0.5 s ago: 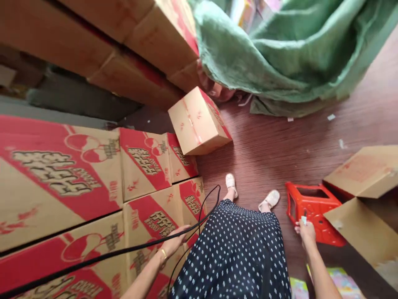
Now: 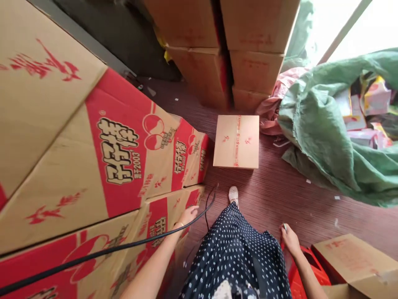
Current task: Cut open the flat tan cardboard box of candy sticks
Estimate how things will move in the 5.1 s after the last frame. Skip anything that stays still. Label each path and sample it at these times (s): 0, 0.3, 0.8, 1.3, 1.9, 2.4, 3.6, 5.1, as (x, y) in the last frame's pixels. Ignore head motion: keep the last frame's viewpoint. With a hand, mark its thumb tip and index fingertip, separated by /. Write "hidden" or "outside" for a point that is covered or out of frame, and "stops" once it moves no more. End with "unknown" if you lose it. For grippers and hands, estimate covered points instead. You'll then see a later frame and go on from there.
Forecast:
tan cardboard box of candy sticks: (237, 142) (237, 142) (237, 142) (233, 141) (240, 158) (241, 156) stops
small utility knife: (284, 228) (262, 172) (256, 120) (254, 116) (273, 149) (268, 147) (262, 140) (266, 143)
right hand: (282, 226)/(280, 229) (259, 172)/(257, 175) (255, 121)/(254, 123) (253, 117)/(254, 118) (272, 150)/(271, 152) (267, 143)/(267, 147) (262, 140)/(264, 143) (265, 143)/(267, 146)

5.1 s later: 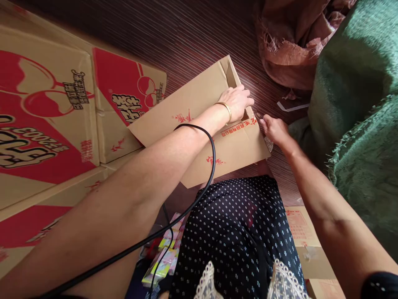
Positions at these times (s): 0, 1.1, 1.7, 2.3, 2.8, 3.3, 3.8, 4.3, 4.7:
tan cardboard box of candy sticks: (204, 125) (203, 122) (204, 120) (204, 122) (207, 125) (209, 122) (209, 124) (206, 135) (206, 135)
small utility knife: (261, 120) (259, 120) (259, 121) (269, 123) (269, 126) (258, 120) (267, 140) (218, 180) (152, 175)
left hand: (245, 110)/(250, 111) (243, 108)/(250, 110) (246, 109)/(251, 112) (250, 113)/(251, 115) (255, 120)/(256, 114) (248, 122)/(252, 123) (245, 132)/(256, 122) (216, 175)/(224, 178) (156, 176)/(156, 179)
right hand: (260, 121)/(261, 126) (259, 118)/(260, 128) (256, 120)/(261, 127) (267, 122)/(268, 132) (269, 127)/(264, 135) (258, 121)/(259, 129) (269, 140)/(272, 147) (211, 173)/(211, 172) (177, 178)/(177, 168)

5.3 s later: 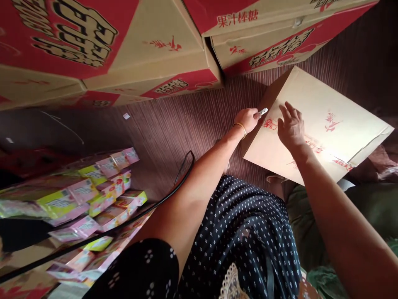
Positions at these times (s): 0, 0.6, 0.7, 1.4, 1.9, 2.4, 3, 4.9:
tan cardboard box of candy sticks: (311, 129) (304, 131) (305, 131) (314, 131) (317, 132) (319, 129) hidden (319, 144)
small utility knife: (262, 112) (263, 115) (259, 122) (274, 140) (283, 130) (268, 123) (282, 136) hidden
left hand: (260, 113)/(257, 122) (257, 117)/(257, 123) (256, 124)/(256, 130) (266, 142)/(269, 150) (261, 144)/(257, 138) (258, 136)/(259, 138) unknown
right hand: (280, 120)/(277, 105) (274, 100)/(273, 103) (271, 99)/(273, 103) (272, 142)/(260, 144) (284, 133)/(283, 135) (272, 128)/(269, 121) (284, 144)/(283, 137) unknown

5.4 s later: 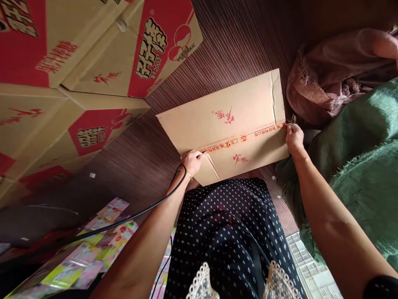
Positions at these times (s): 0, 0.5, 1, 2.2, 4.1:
tan cardboard box of candy sticks: (230, 129) (231, 130) (232, 132) (231, 138) (239, 150)
small utility knife: (293, 122) (291, 121) (292, 135) hidden (270, 175)
left hand: (202, 155)/(203, 160) (207, 156)/(205, 161) (204, 165)/(206, 171) (251, 174)/(251, 178) (223, 152)/(229, 151)
right hand: (288, 125)/(285, 128) (286, 125)/(285, 129) (284, 135)/(283, 138) unknown

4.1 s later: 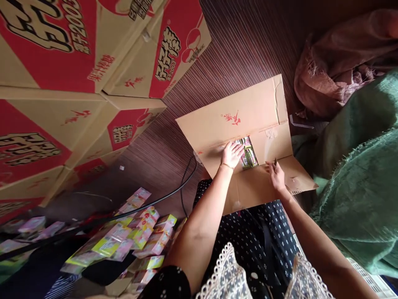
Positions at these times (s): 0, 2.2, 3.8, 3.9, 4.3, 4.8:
small utility knife: (275, 164) (233, 150) (216, 157) (217, 157) (219, 158) (213, 160)
right hand: (271, 163)/(268, 164) (242, 146)/(238, 147) (219, 156)/(218, 156) unknown

